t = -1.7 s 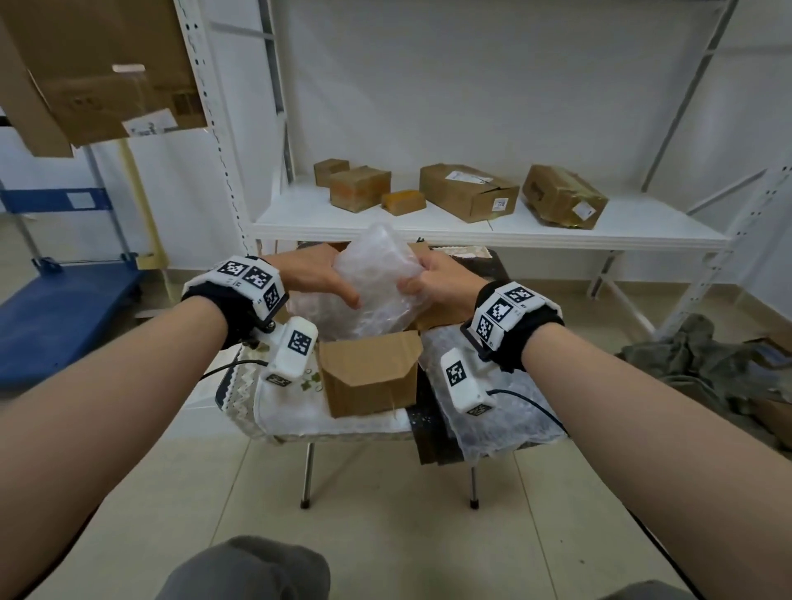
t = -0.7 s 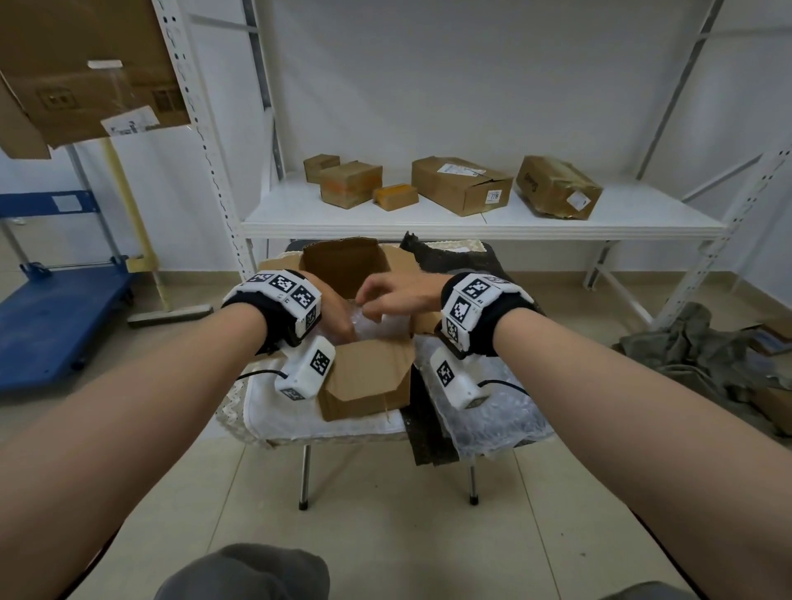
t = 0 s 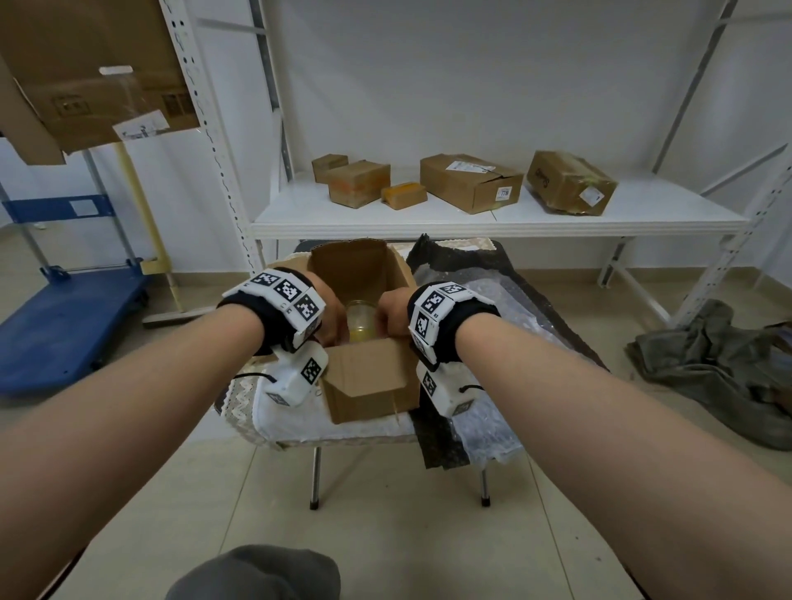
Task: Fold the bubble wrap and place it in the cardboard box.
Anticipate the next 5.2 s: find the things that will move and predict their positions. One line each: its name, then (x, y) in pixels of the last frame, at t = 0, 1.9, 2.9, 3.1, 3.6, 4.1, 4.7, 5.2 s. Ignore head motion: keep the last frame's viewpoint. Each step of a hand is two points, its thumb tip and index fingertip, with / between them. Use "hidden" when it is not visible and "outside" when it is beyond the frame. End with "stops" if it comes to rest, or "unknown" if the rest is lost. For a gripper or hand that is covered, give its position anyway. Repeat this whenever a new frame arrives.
large-bubble wrap sheet: (495, 365) (495, 365) (495, 365) (495, 365) (495, 365) (495, 365) (495, 365) (551, 394)
open cardboard box: (364, 336) (364, 336) (364, 336) (363, 346) (347, 319) (337, 326) (327, 323) (327, 323)
left hand: (319, 345)/(326, 355) (344, 340)/(338, 339) (357, 339)/(337, 349) (397, 336)/(372, 347) (353, 343)/(356, 325) (373, 359)/(360, 319) (490, 358)/(484, 351) (464, 370)/(430, 334)

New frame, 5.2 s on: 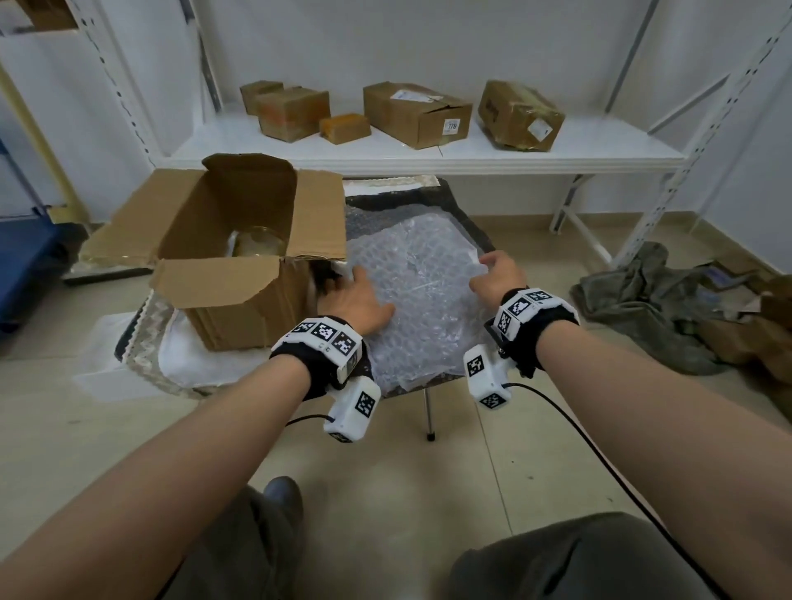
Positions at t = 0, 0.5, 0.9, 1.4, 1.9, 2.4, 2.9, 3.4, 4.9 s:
large-bubble wrap sheet: (418, 294) (419, 309) (426, 299) (431, 297) (454, 325) (454, 309) (444, 304) (454, 297) (423, 319)
left hand: (391, 305)/(357, 271) (388, 299)/(361, 277) (373, 277)/(376, 286) (368, 286)/(386, 271) (371, 269)/(391, 273) (399, 296)/(405, 287) (391, 282)/(396, 283) (403, 273)/(413, 275) (443, 297)/(435, 252)
right hand: (472, 281)/(481, 263) (477, 280)/(475, 288) (479, 295)/(485, 289) (488, 303)/(487, 286) (528, 274)/(513, 291) (493, 304)/(487, 298) (489, 303)/(486, 297) (485, 282)/(475, 281) (461, 314)/(447, 293)

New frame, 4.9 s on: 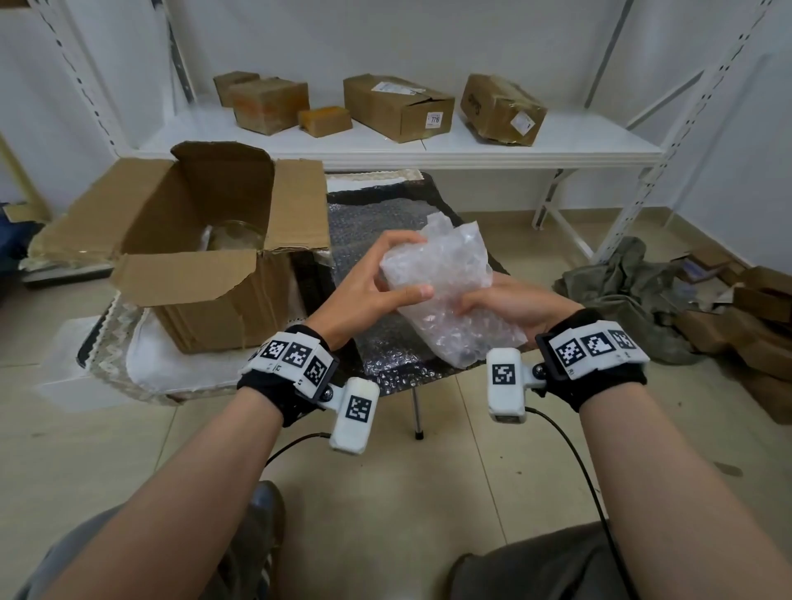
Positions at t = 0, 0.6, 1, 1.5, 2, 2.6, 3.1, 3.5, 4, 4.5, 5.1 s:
large-bubble wrap sheet: (445, 287) (440, 302) (449, 282) (431, 305) (435, 279) (434, 236) (496, 186) (409, 28) (236, 96) (205, 183) (228, 184)
left hand: (432, 290)/(423, 243) (410, 294)/(397, 290) (397, 270)/(388, 277) (430, 280)/(416, 249) (393, 264)/(397, 247) (395, 258)/(388, 250) (446, 215)/(444, 211) (365, 111)/(362, 115) (184, 156)/(194, 162) (208, 161)/(219, 152) (204, 193)/(219, 170)
right hand: (450, 308)/(436, 286) (443, 295)/(443, 276) (460, 280)/(477, 254) (437, 300)/(449, 256) (463, 266)/(455, 263) (487, 225)/(441, 245) (447, 235)/(442, 231) (366, 121)/(383, 125) (257, 169)/(263, 139) (246, 176)/(231, 158) (252, 196)/(242, 151)

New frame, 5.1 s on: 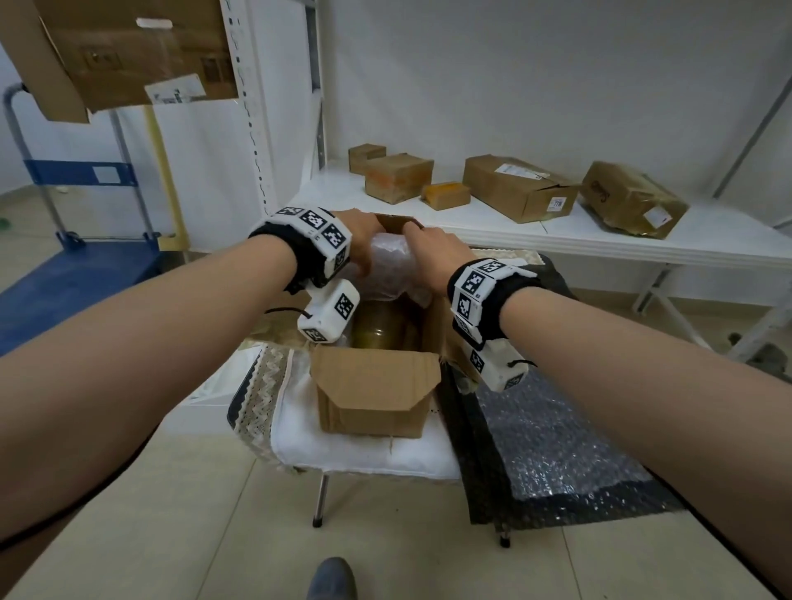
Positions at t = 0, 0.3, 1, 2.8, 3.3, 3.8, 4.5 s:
large-bubble wrap sheet: (390, 268) (387, 268) (396, 244) hidden (387, 282) (391, 284) (382, 289)
left hand: (368, 276)/(381, 253) (361, 260)/(360, 249) (386, 277)/(380, 242) unknown
right hand: (412, 284)/(409, 241) (384, 251)/(398, 233) (382, 304)/(386, 297) unknown

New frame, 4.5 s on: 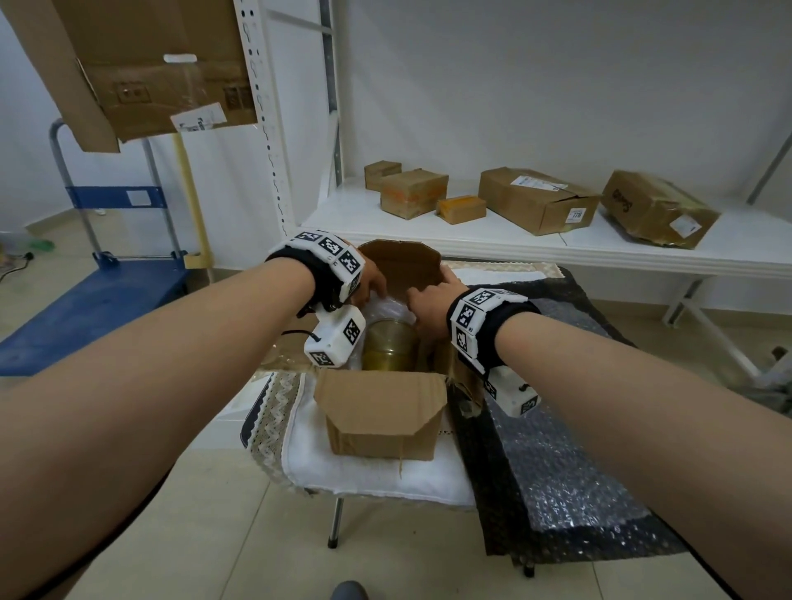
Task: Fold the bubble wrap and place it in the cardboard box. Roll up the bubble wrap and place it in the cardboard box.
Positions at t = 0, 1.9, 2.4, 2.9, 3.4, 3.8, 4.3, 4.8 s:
large-bubble wrap sheet: (389, 310) hidden (393, 316) (405, 315) (408, 331) stops
small-bubble wrap sheet: (563, 452) (563, 452) (563, 452) (563, 452) (563, 452) (563, 452) (563, 452) (584, 408)

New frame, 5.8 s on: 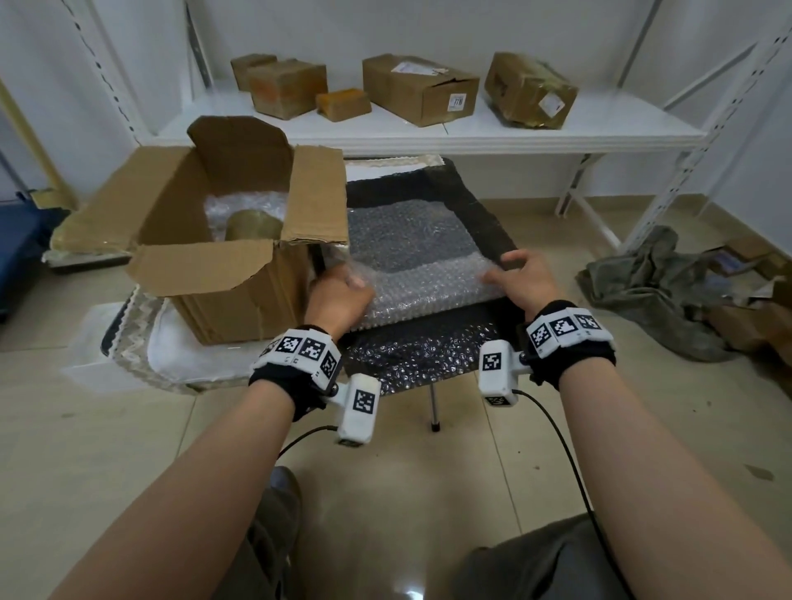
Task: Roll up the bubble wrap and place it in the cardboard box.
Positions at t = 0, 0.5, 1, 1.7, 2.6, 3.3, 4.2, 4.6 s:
small-bubble wrap sheet: (415, 266) (416, 263) (436, 257) (452, 281) (455, 277) (455, 250) (490, 243) (461, 248)
left hand: (367, 285)/(358, 280) (419, 308)/(397, 294) (412, 277)/(418, 269) (467, 299)/(442, 280) (497, 288)/(464, 276) (427, 262)/(424, 253) (439, 286)/(436, 268) (425, 252)/(426, 228)
right hand: (476, 275)/(499, 261) (483, 289)/(494, 268) (500, 217)/(499, 245) (463, 283)/(483, 268) (459, 254)/(467, 269) (454, 248)/(449, 249) (532, 201)/(511, 211) (479, 238)/(459, 245)

